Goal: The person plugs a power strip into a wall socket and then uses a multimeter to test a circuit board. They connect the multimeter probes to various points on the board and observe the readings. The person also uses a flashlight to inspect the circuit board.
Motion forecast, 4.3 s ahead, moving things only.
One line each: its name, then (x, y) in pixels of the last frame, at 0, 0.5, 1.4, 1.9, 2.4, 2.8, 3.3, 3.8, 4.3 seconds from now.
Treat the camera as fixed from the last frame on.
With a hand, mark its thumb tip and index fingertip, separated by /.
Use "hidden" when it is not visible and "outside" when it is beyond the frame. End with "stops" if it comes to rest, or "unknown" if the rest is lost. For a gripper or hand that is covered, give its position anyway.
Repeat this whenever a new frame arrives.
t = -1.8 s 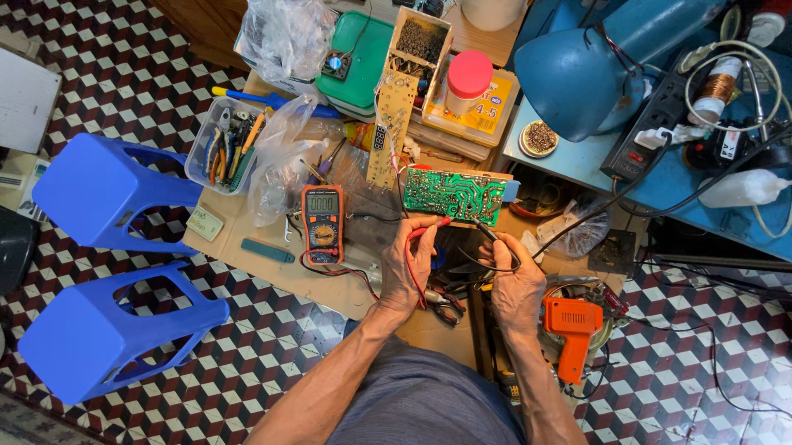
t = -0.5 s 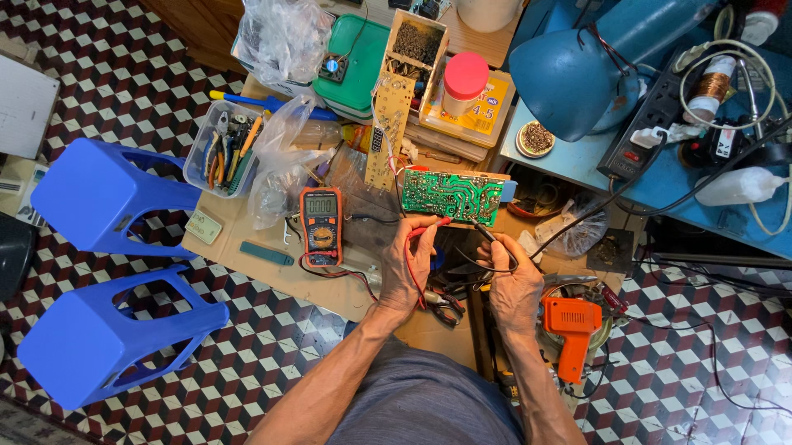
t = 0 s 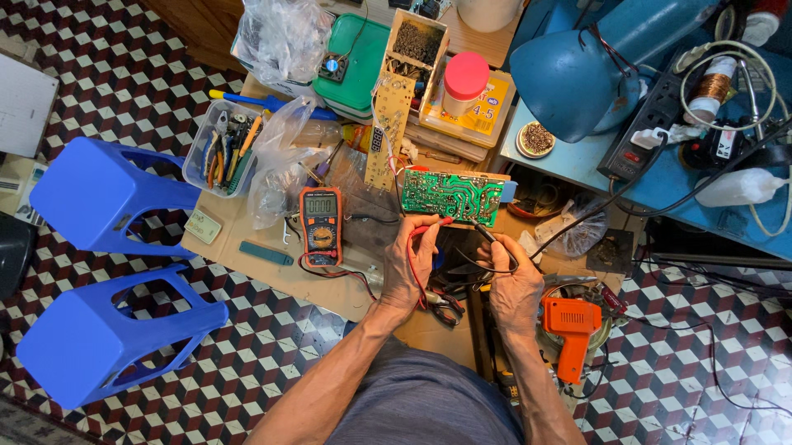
red multimeter probe: (432, 226) (439, 229) (460, 262) (532, 263) (510, 249) (513, 248) (509, 247) (477, 259) (452, 258)
black multimeter probe: (489, 236) (501, 239) (427, 268) (388, 252) (416, 268) (397, 261) (417, 238) (432, 254) (469, 262)
left hand: (436, 228)/(434, 220) (441, 232)/(439, 224) (421, 270)/(436, 274) (384, 254)/(384, 236) (418, 287)/(428, 263) (415, 260)/(414, 237) (427, 240)/(424, 228) (440, 257)/(439, 238) (448, 301)/(471, 265)
right hand: (498, 244)/(491, 235) (510, 249)/(507, 238) (447, 306)/(437, 273) (536, 279)/(537, 263) (510, 260)/(518, 244) (513, 262)/(515, 247) (513, 255)/(513, 243) (472, 269)/(476, 250) (467, 288)/(461, 269)

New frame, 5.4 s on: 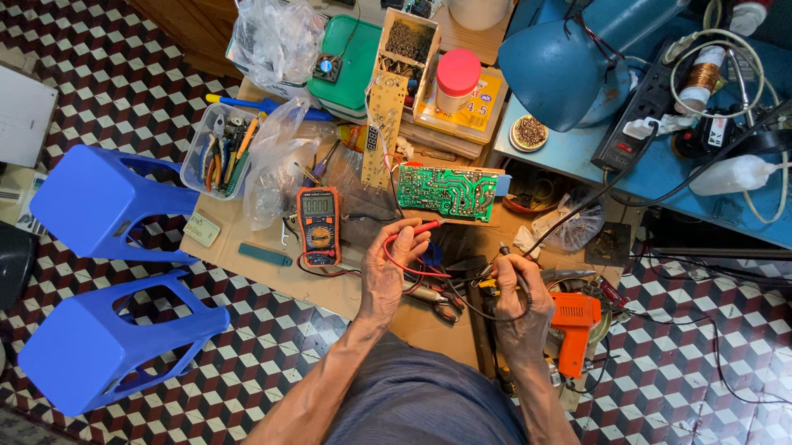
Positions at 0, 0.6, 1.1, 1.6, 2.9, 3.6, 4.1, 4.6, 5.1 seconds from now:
black multimeter probe: (509, 260) (495, 238) (491, 242) (489, 244) (492, 237) stops
left hand: (406, 230)/(416, 220) (421, 230)/(427, 219) (419, 221)/(422, 217) (432, 228)/(430, 221) (438, 226)/(436, 219) stops
right hand: (504, 261)/(500, 257) (502, 245)/(503, 239) (494, 252)/(496, 243) (491, 252)/(495, 243) (495, 243)/(495, 236) stops

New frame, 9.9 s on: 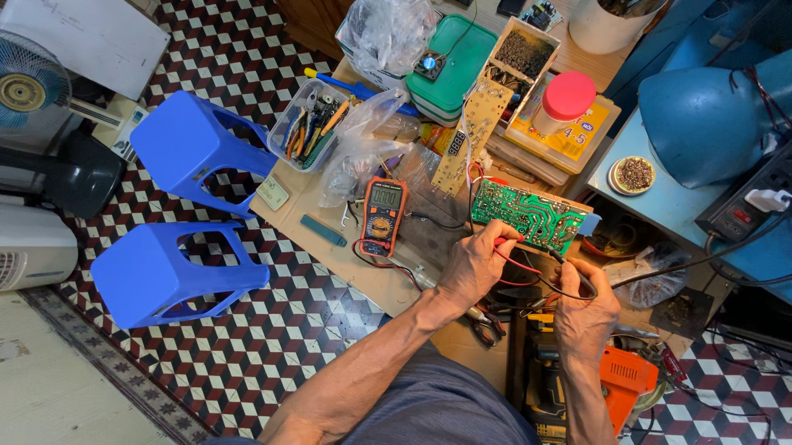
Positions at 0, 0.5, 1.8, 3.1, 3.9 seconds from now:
red multimeter probe: (504, 241) (505, 241) (471, 338) (463, 314) (470, 271)
black multimeter probe: (562, 261) (563, 262) (476, 328) (491, 335) (513, 289)
orange digital multimeter: (382, 218) (382, 218) (366, 217) stops
left hand: (514, 242)/(512, 234) (514, 241)/(511, 235) (373, 234)/(367, 226) (438, 323)/(465, 301) (474, 280)/(482, 269)
right hand: (567, 265)/(567, 265) (568, 265)/(568, 264) (495, 334)/(487, 325) (486, 314)/(476, 307) (527, 309)/(516, 288)

